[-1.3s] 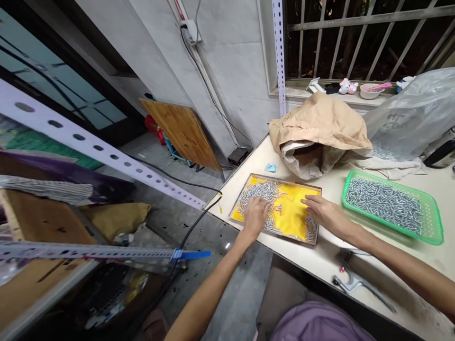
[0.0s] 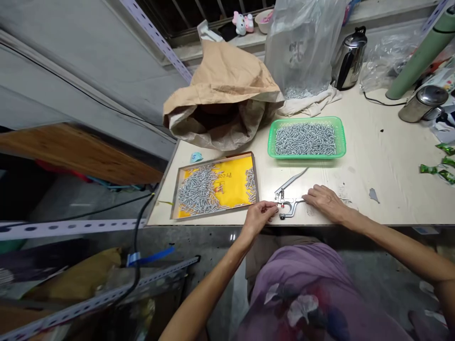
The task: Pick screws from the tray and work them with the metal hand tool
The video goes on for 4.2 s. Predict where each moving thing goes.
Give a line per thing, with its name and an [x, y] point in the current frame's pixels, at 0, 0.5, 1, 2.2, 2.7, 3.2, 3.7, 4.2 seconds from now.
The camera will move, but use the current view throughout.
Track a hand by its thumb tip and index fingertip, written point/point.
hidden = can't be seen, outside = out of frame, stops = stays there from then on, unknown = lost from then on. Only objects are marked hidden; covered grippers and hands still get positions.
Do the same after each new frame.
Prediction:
silver metal press pliers: [290, 200] [291, 199] [292, 202] [293, 204] [294, 205] [300, 202] [296, 198] [286, 201]
small silver screw: [279, 205] [282, 206] [283, 212] [284, 214] [285, 214] hidden hidden hidden
left hand: [280, 207]/[277, 207] [286, 206]/[281, 210] [287, 214]/[282, 218] [291, 215]/[283, 221] [290, 215]/[283, 221] [303, 211]/[306, 191] [300, 201]/[298, 199] [312, 220]/[310, 202]
right hand: [307, 199]/[306, 201] [308, 198]/[306, 202] [305, 196]/[304, 194] [303, 205]/[296, 181] [311, 209]/[306, 189] [313, 213]/[311, 195] [306, 197]/[307, 200] [308, 185]/[307, 183]

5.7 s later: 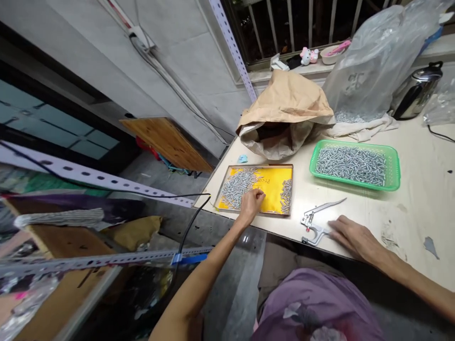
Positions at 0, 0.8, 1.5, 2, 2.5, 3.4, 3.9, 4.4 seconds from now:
silver metal press pliers: [316, 224] [317, 225] [318, 225] [320, 226] [329, 226] [324, 217] [321, 218] hidden
left hand: [263, 196]/[264, 197] [306, 233]/[303, 236] [306, 234]/[302, 238] [307, 230]/[303, 232] [328, 237]/[336, 220] [337, 232]/[340, 215] [355, 269]/[353, 251] [258, 191]/[260, 191]
right hand: [330, 230]/[329, 231] [332, 234]/[334, 238] [332, 239]/[330, 205] [335, 235]/[331, 218] [340, 241]/[340, 222] [345, 212]/[342, 209] [312, 232]/[314, 233] unknown

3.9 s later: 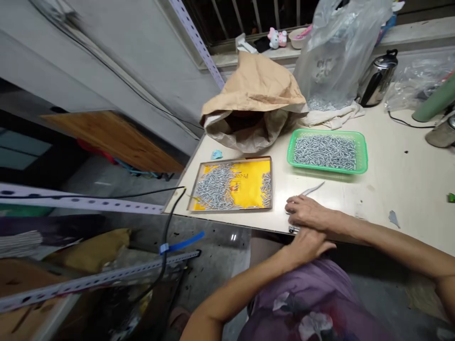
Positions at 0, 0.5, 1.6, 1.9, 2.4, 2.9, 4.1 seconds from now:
silver metal press pliers: [301, 207] hidden [295, 206] [292, 205] [294, 213] stops
left hand: [334, 248]/[332, 233] [237, 187]/[240, 186] [275, 223]/[276, 225] [277, 227]/[278, 228] [277, 222]/[275, 223] [287, 214]/[285, 217] [288, 222]/[284, 226]

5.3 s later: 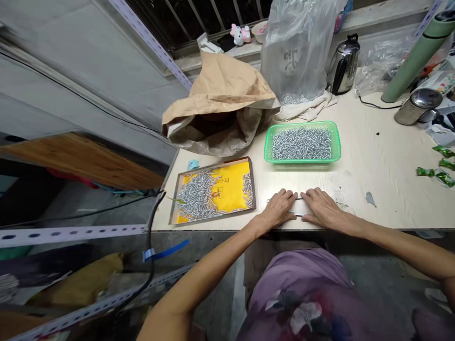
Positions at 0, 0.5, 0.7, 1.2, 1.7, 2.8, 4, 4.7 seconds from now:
silver metal press pliers: [289, 207] [289, 208] [288, 204] [278, 205] [277, 206] [279, 206] stops
left hand: [294, 216]/[297, 198] [295, 216]/[294, 211] [296, 212]/[298, 198] [315, 229]/[312, 211] [313, 231]/[309, 215] [264, 215]/[267, 216] [270, 213]/[270, 217] [269, 217]/[270, 223]
right hand: [303, 217]/[299, 196] [301, 213]/[303, 215] [302, 210]/[301, 195] [289, 188]/[286, 187] [259, 212]/[262, 216] [296, 212]/[292, 210] stops

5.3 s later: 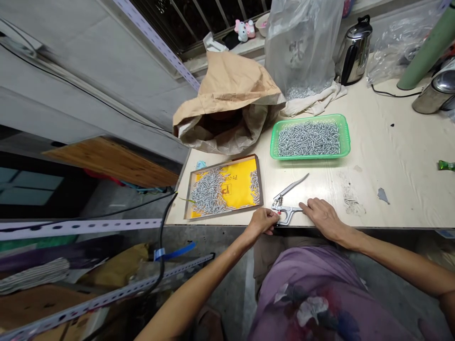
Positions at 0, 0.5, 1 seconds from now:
right hand: [309, 208]/[301, 206] [308, 208]/[302, 208] [296, 184]/[291, 185]

